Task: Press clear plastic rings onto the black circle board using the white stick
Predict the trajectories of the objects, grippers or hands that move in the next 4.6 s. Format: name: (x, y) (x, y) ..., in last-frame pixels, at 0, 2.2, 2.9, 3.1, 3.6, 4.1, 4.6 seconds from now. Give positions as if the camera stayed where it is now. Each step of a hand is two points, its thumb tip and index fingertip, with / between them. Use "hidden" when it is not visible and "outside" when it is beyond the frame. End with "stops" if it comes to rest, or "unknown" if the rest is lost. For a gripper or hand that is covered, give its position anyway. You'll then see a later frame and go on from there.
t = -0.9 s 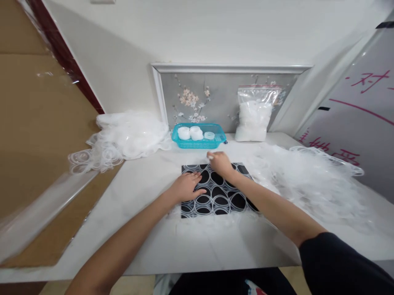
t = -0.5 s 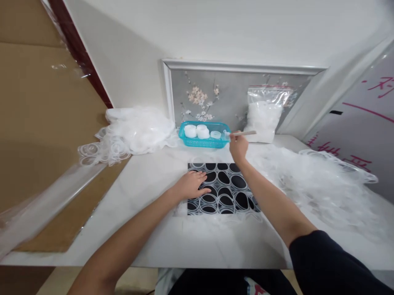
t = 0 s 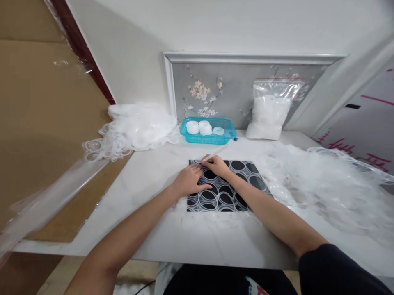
white stick-shaped craft knife: (214, 154) (270, 150) (266, 157) (267, 156) (270, 152) (260, 162) (265, 158)
clear plastic sheet with ring cutouts: (224, 189) (224, 187) (226, 188) (226, 186) (225, 182) stops
left hand: (212, 188)/(204, 171) (189, 163)/(184, 162) (197, 163)/(196, 158) (193, 161)/(195, 159) (187, 162)/(191, 156) (209, 182)/(197, 181) (206, 184)/(206, 180)
right hand: (200, 162)/(200, 165) (249, 160)/(254, 164) (251, 168)/(253, 172) unknown

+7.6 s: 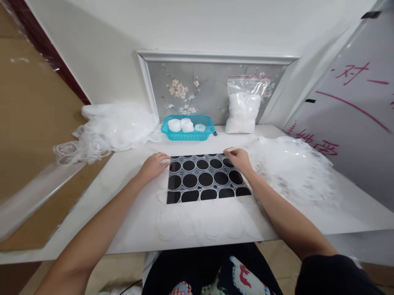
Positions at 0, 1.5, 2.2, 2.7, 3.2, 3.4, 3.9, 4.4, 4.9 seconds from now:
white stick-shaped craft knife: (234, 148) (219, 126) (201, 159) (196, 175) (219, 158) (216, 159) (215, 161) (237, 137) (224, 159)
left hand: (169, 162)/(171, 159) (180, 190)/(176, 190) (185, 185)/(187, 178) (185, 185)/(187, 180) (193, 182)/(193, 174) (199, 187)/(198, 173) (199, 189)/(198, 177) (199, 189)/(197, 178) (218, 181)/(213, 170)
right hand: (225, 151)/(225, 157) (203, 127)/(199, 129) (187, 168)/(189, 170) (191, 171)/(186, 173) (207, 160)/(206, 162) (204, 165)/(204, 168) (203, 168)/(202, 169) (227, 142)/(224, 145) (216, 162)/(216, 165)

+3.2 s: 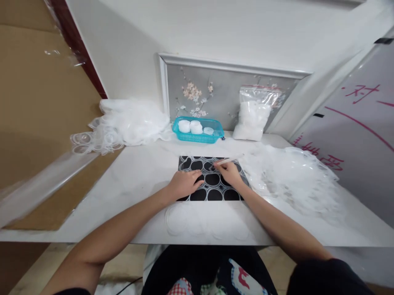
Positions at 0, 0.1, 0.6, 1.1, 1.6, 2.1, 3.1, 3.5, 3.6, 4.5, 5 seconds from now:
white stick-shaped craft knife: (228, 161) (225, 162) (224, 164) (247, 142) (233, 162) (232, 168) (248, 161) (251, 161) (251, 161) (274, 151) (275, 151)
left hand: (202, 182)/(202, 174) (208, 187)/(207, 174) (207, 189)/(206, 177) (208, 189)/(205, 179) (226, 183)/(221, 172) (225, 184)/(221, 173) (226, 182)/(223, 172) (226, 183)/(223, 174) (226, 183)/(223, 174) (223, 181)/(220, 176) (235, 160)/(236, 158)
right hand: (216, 161)/(215, 164) (213, 166)/(212, 169) (212, 169)/(210, 170) (236, 147)/(233, 149) (225, 165)/(224, 168) (225, 168)/(220, 169) (240, 163)/(238, 167) (238, 165)/(236, 167) (238, 165)/(236, 167) (258, 147)/(258, 150) (276, 145)/(277, 147)

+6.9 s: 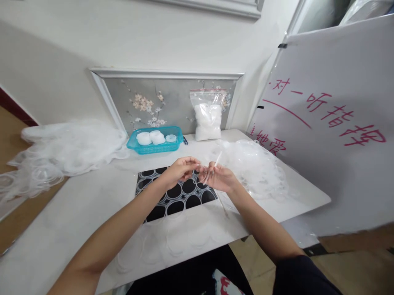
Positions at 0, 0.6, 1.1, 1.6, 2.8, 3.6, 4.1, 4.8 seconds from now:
white stick-shaped craft knife: (214, 166) (193, 208) (196, 261) (178, 247) (193, 248) (209, 230) (194, 237) (197, 191)
clear plastic ring: (199, 168) (169, 188) (165, 207) (159, 214) (166, 221) (167, 217) (144, 195) (146, 180)
left hand: (201, 166)/(199, 165) (163, 181)/(168, 182) (150, 194)/(156, 191) (145, 212)/(152, 211) (158, 213)/(161, 216) (157, 252)/(151, 241) (125, 206)/(163, 185) (130, 168)/(159, 173)
right hand: (215, 169)/(211, 172) (163, 228)/(159, 231) (152, 263)/(137, 265) (153, 263)/(141, 259) (177, 293)/(166, 280) (216, 215)/(208, 226) (194, 254)/(190, 256) (191, 207)/(192, 182)

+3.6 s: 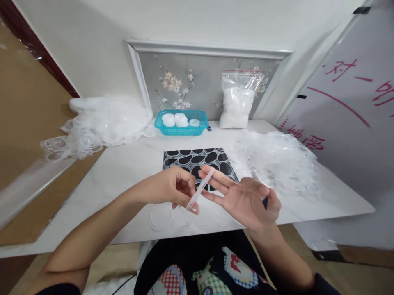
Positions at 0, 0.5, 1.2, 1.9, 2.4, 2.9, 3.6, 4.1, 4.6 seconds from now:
white stick-shaped craft knife: (265, 202) (245, 206) (221, 173) (211, 171) stops
clear plastic ring: (201, 188) (181, 165) (177, 154) (192, 119) (190, 128) stops
left hand: (198, 214)/(192, 204) (177, 168)/(203, 157) (167, 139)/(194, 148) (198, 111)/(195, 112) (213, 172)/(208, 156) (57, 202)/(61, 229) (54, 204)/(61, 196) (124, 209)/(115, 184) (116, 188)/(114, 188)
right hand: (273, 190)/(265, 197) (250, 219)/(241, 221) (216, 186)/(216, 164) (218, 166)/(218, 156) unknown

